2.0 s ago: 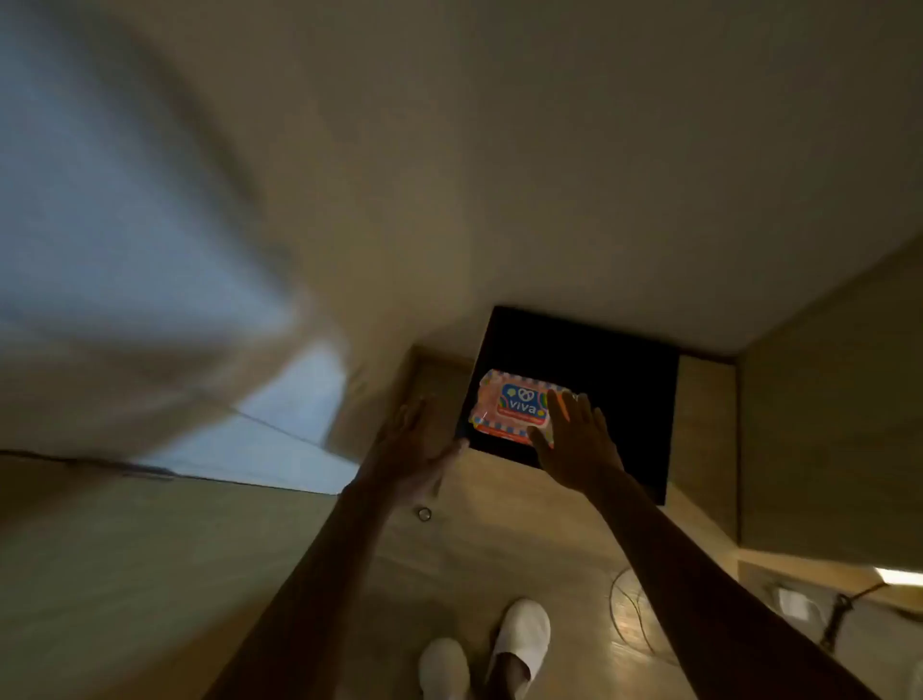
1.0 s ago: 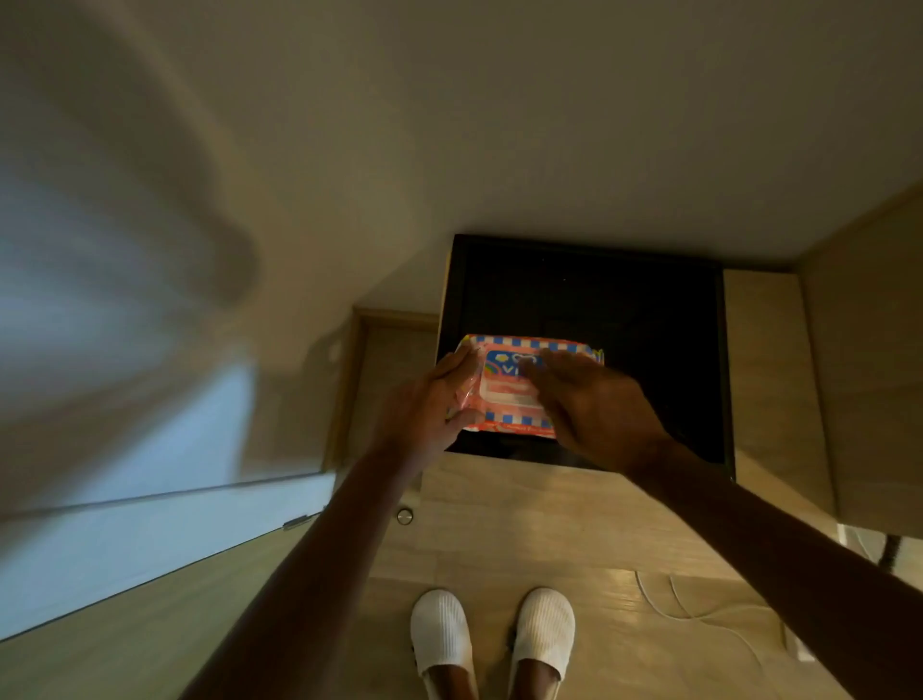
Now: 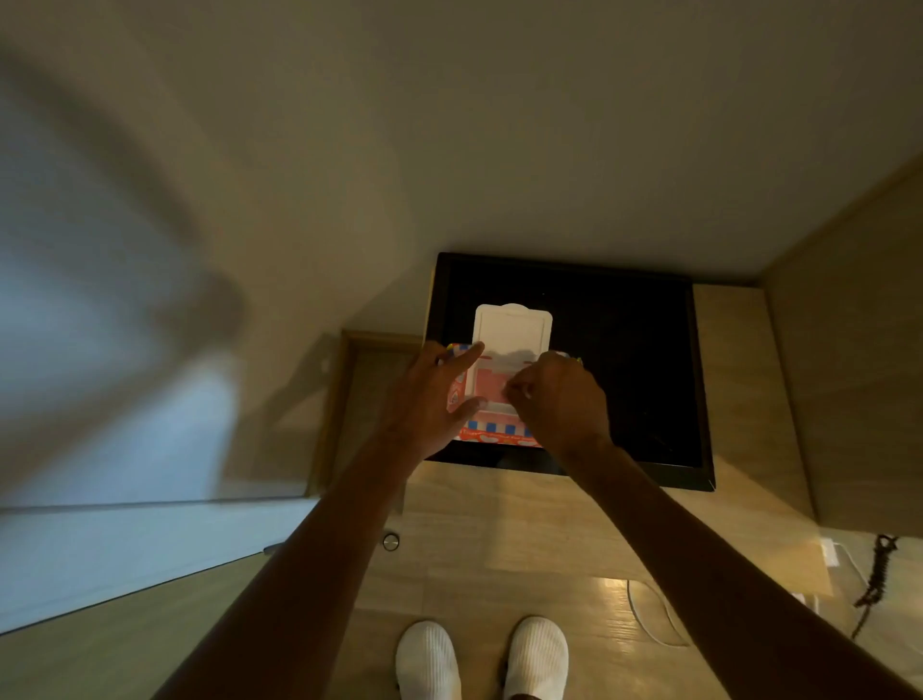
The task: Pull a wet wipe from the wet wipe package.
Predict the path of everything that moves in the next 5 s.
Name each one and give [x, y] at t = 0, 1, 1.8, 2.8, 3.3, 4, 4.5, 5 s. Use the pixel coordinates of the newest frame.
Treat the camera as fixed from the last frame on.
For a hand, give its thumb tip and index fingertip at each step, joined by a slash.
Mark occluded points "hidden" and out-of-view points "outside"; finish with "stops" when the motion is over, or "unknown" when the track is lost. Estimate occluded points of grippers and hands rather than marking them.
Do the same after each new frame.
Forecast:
colorful wet wipe package with flip lid: [500, 400] [507, 402] [520, 404] stops
white wet wipe: hidden [525, 369] [528, 364] [542, 366] [538, 370] [550, 357] [563, 369] [579, 330]
left hand: [483, 395]/[473, 335] [481, 399]/[470, 340] [503, 405]/[489, 342] [495, 407]/[482, 347] stops
right hand: [506, 381]/[516, 381] [551, 360]/[536, 356] [539, 363]/[535, 361] [565, 342]/[557, 340] [567, 352]/[560, 346] [574, 325]/[561, 304] [566, 344]/[572, 343] [589, 300]/[581, 291]

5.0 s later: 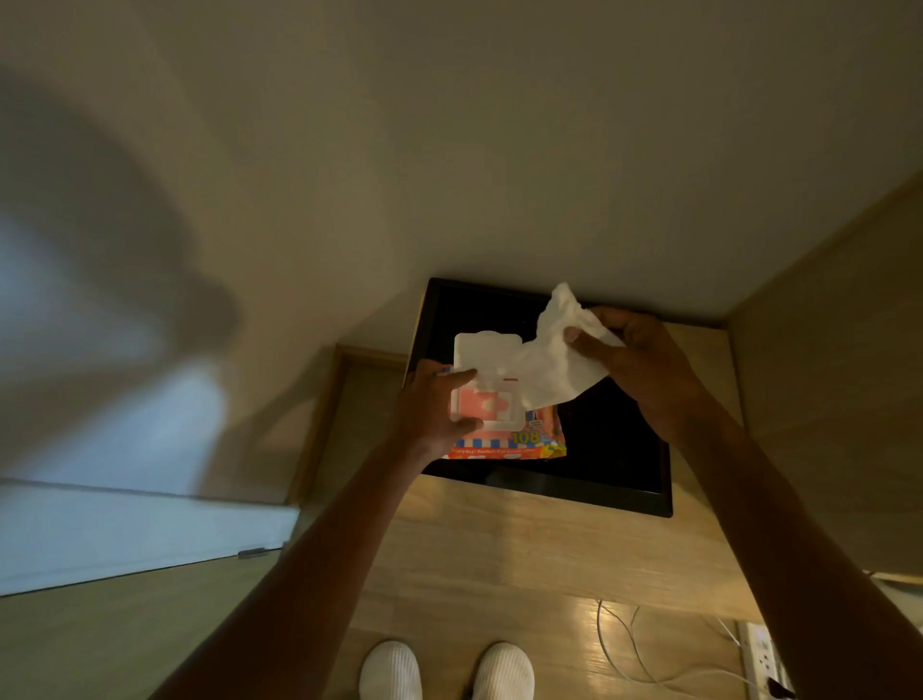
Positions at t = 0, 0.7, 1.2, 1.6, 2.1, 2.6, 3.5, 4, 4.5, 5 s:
white wet wipe: [558, 355] [559, 372] [552, 373] [554, 370] [551, 385] [520, 368] [499, 285] [506, 407] [502, 416] [449, 346]
left hand: [479, 420]/[470, 367] [523, 384]/[523, 378] [526, 382]/[522, 374] [525, 371]/[522, 356] [532, 364]/[526, 354] [458, 333]/[470, 334] [413, 175]/[437, 177] [495, 363]/[468, 355] [483, 370]/[463, 367] [386, 302]/[388, 306]
right hand: [568, 329]/[561, 321] [564, 346]/[549, 333] [562, 345]/[545, 343] [549, 342]/[546, 344] [537, 344]/[539, 352] [556, 358]/[549, 360] [654, 238]/[548, 259] [546, 376]/[512, 363] [541, 389]/[518, 383] [589, 356]/[570, 342]

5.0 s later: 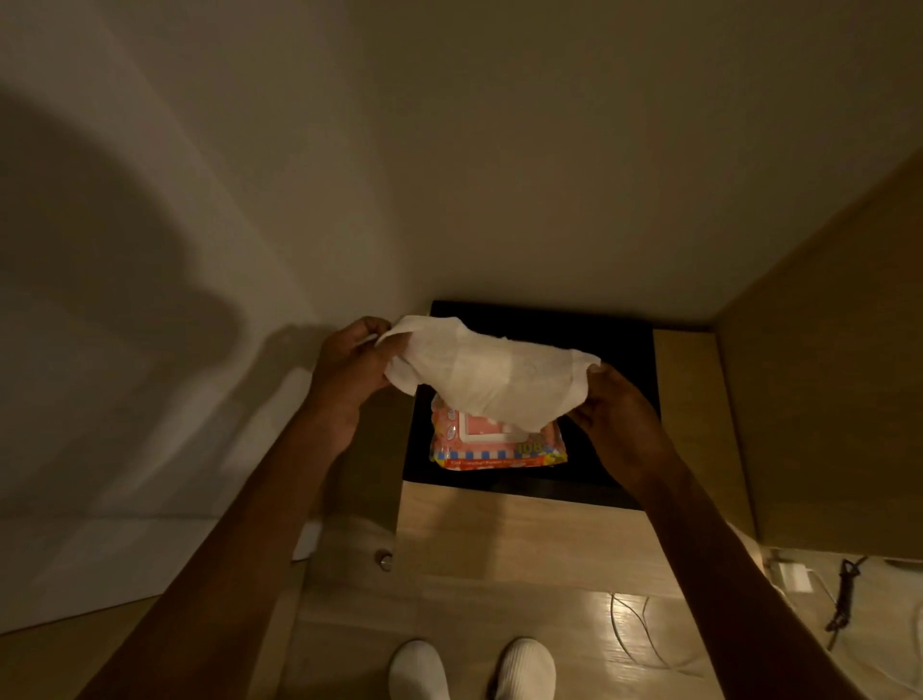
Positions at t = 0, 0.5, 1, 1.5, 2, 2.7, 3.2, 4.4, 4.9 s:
white wet wipe: [461, 368] [423, 346] [382, 388] [402, 431] [376, 448] [383, 443] [390, 421] [382, 444] [422, 472]
white wet wipe: [551, 384] [562, 369] [610, 398] [556, 441] [516, 398] [507, 404] [498, 411] stops
left hand: [405, 333]/[406, 337] [365, 328]/[371, 329] [372, 344]/[377, 356] [393, 371]/[404, 347] [472, 427]/[465, 418] [492, 441]/[474, 395] [498, 450]/[471, 394] [489, 445]/[468, 388] [480, 447]/[466, 397]
right hand: [588, 370]/[570, 356] [614, 354]/[593, 343] [635, 360]/[611, 361] [566, 402]/[558, 393] [521, 381]/[522, 376] [500, 431]/[506, 412] [484, 427]/[494, 424] [500, 418]/[500, 400] [496, 427]/[494, 415]

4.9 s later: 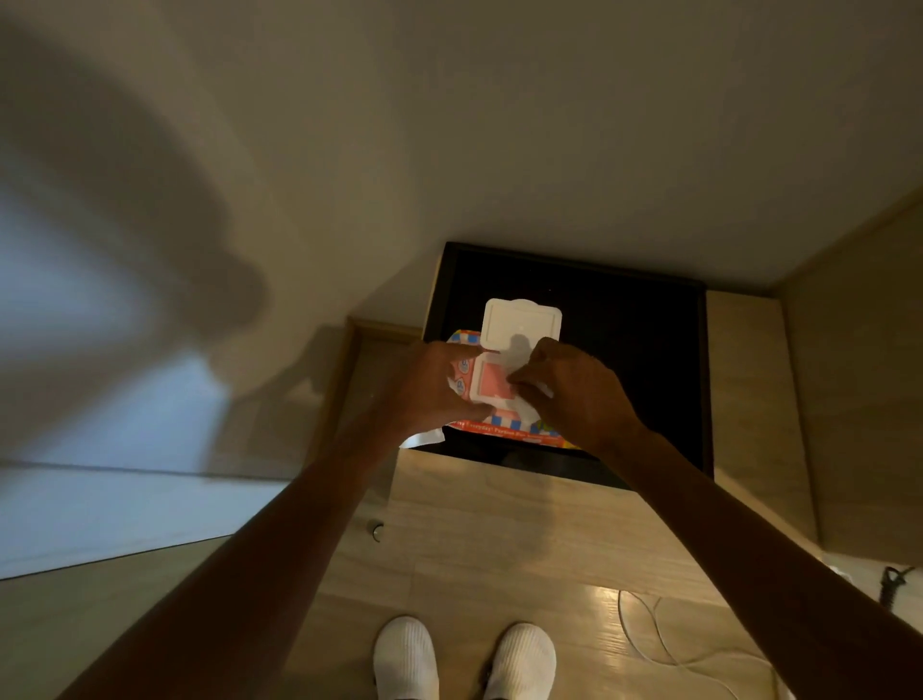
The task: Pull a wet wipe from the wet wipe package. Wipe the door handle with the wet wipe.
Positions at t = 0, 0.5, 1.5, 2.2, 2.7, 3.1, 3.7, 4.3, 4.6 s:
colorful wet wipe package with flip lid: [496, 390] [505, 396] [488, 366] stops
white wet wipe: [423, 437] [384, 394] hidden hidden hidden hidden hidden hidden hidden
white wet wipe: [522, 375] [518, 344] hidden hidden hidden hidden hidden hidden hidden
right hand: [513, 390]/[511, 376] [505, 380]/[527, 333] unknown

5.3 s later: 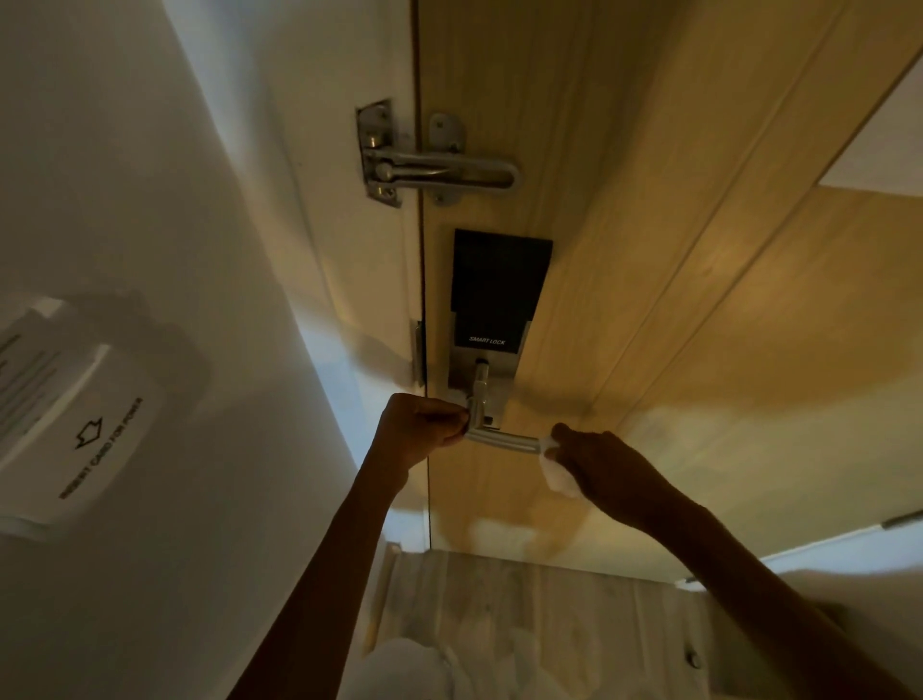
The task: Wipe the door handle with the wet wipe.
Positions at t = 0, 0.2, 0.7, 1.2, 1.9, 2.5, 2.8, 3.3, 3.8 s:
white wet wipe: [557, 469] [605, 483] [521, 435] [485, 435] [556, 433] [554, 435] [560, 441] [573, 438] [579, 436]
right hand: [547, 450]/[547, 431] [589, 446]/[589, 448] [534, 427]/[521, 410] [497, 443]/[493, 435] [554, 431]/[547, 443] [573, 447]/[564, 427] [577, 452]/[573, 436] [586, 448]/[583, 433] [585, 442]/[582, 431]

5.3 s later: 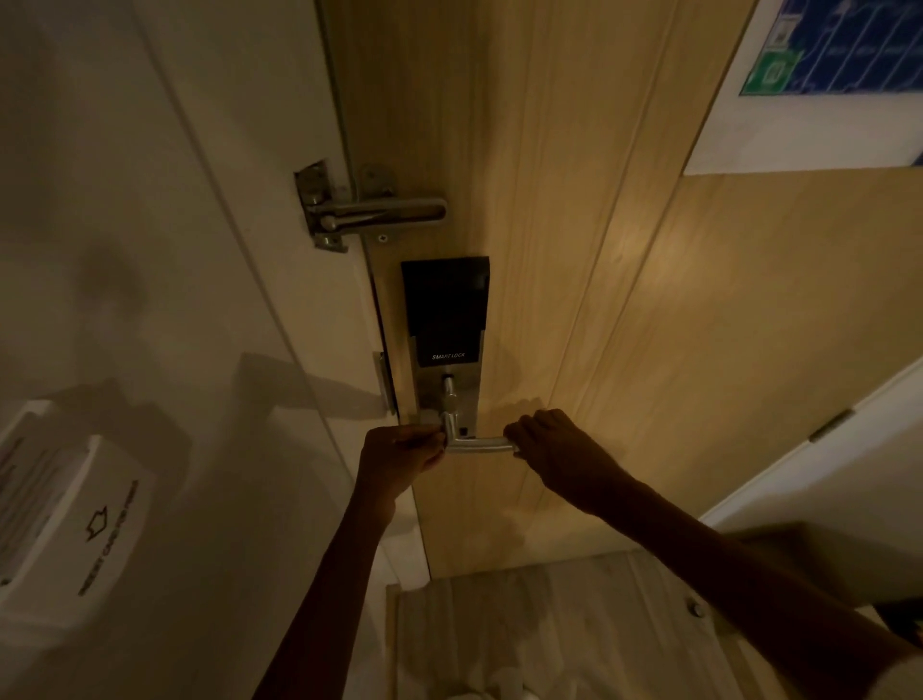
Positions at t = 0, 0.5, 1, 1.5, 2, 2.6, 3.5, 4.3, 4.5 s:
white wet wipe: [516, 447] [495, 448] [519, 439] [497, 446] [500, 446] [454, 441] [453, 441] [461, 444] [489, 445]
right hand: [520, 455]/[515, 442] [492, 455]/[498, 444] [511, 460]/[515, 453] [493, 439]/[501, 433] [500, 439]/[509, 431] [465, 443]/[467, 435] [464, 454]/[468, 443] [466, 441]/[472, 436] [492, 442]/[500, 432]

